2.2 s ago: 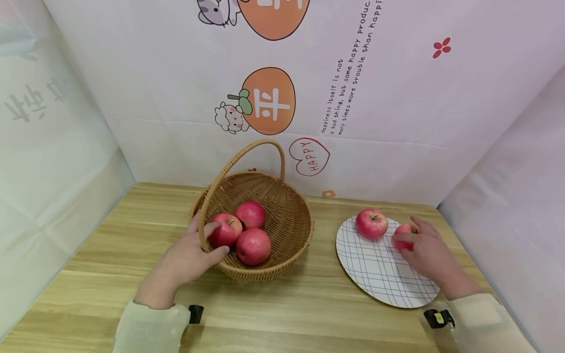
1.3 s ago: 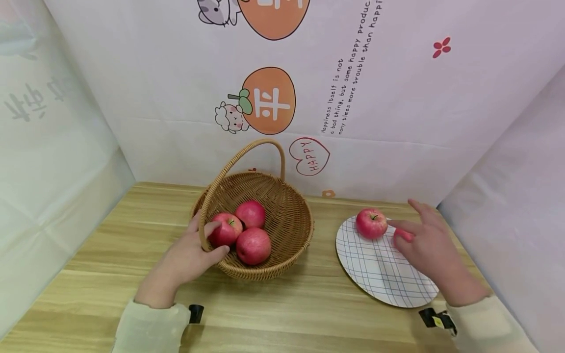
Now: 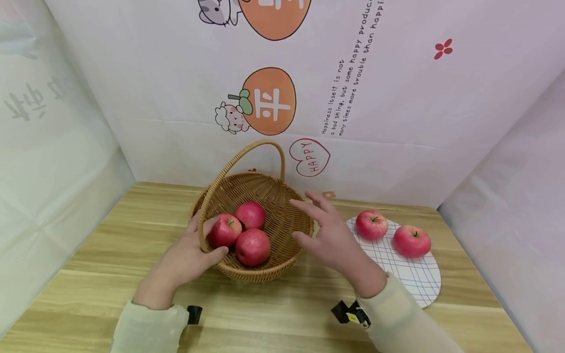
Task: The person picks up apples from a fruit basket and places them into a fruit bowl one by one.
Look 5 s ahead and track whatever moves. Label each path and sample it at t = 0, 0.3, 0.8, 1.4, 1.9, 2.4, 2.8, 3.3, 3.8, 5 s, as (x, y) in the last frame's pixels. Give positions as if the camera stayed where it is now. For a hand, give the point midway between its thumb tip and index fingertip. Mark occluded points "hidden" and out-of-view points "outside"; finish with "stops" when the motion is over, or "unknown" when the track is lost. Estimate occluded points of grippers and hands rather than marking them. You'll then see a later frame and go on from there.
red apple: (252, 247) (252, 247) (252, 247) (252, 247) (252, 248) (252, 249) (252, 250) (251, 251) (251, 253) (259, 224)
right hand: (297, 218) (284, 219) (263, 227) (251, 231) (248, 237) (247, 243) (243, 251) (244, 256) (245, 255) (253, 227)

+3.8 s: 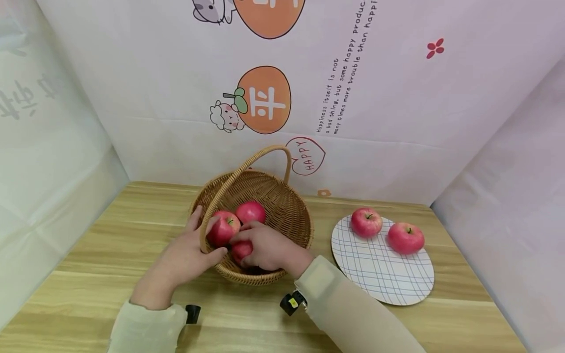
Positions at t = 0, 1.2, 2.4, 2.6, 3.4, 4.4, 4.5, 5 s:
red apple: (247, 251) (255, 222) (303, 205) (321, 205) (348, 234) (354, 241) stops
right hand: (241, 253) (249, 225) (299, 211) (317, 210) (344, 240) (351, 249) stops

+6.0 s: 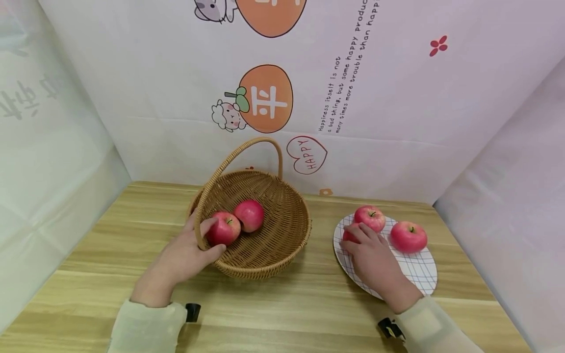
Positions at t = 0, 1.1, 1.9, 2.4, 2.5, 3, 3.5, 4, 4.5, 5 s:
red apple: (250, 216) (250, 216) (250, 216) (250, 216) (250, 216) (250, 216) (250, 218) (254, 226) (257, 229) (261, 236)
right hand: (352, 249) (349, 241) (303, 212) (271, 208) (266, 208) (253, 210) (251, 222) (252, 227) (254, 233) (252, 239)

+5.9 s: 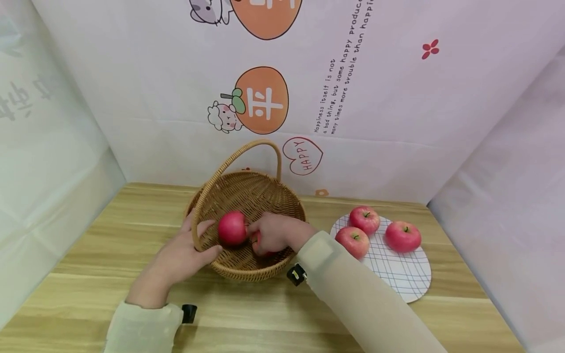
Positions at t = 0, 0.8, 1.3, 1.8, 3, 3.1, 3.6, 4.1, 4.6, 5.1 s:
red apple: (265, 239) (258, 234) (257, 225) (266, 215) (328, 217) (339, 218) (400, 234) (429, 256) (422, 266) (420, 262)
right hand: (257, 242) (253, 234) (252, 222) (264, 209) (334, 206) (346, 207) (408, 223) (437, 242) (428, 252) (425, 251)

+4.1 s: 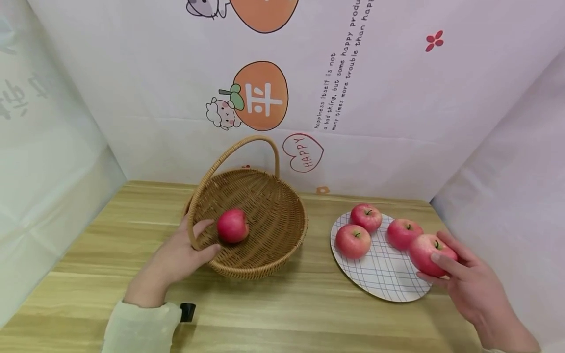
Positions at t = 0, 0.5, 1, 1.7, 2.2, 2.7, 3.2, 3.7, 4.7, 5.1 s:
red apple: (432, 255) (425, 266) stops
right hand: (441, 241) (431, 251) (428, 250) (426, 249) (428, 252) (436, 251) (442, 233) (405, 219) (284, 196) (254, 195)

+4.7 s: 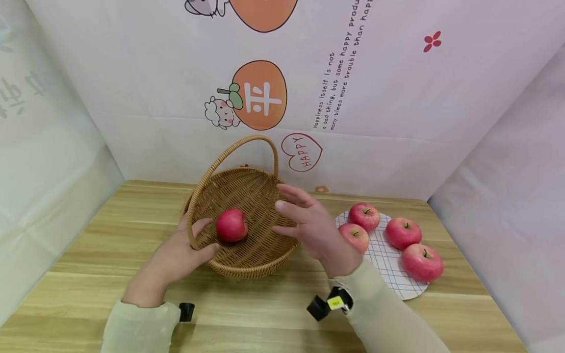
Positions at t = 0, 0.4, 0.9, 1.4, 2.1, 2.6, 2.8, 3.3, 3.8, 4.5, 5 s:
red apple: (232, 225) (232, 225) (232, 225) (228, 229) (235, 233) (237, 237) (238, 236) (237, 236) (242, 238) (246, 242) (247, 242)
right hand: (283, 195) (253, 195) (232, 206) (230, 219) (239, 223) (235, 230) (239, 230) (236, 228) (239, 233) (247, 239) (242, 246)

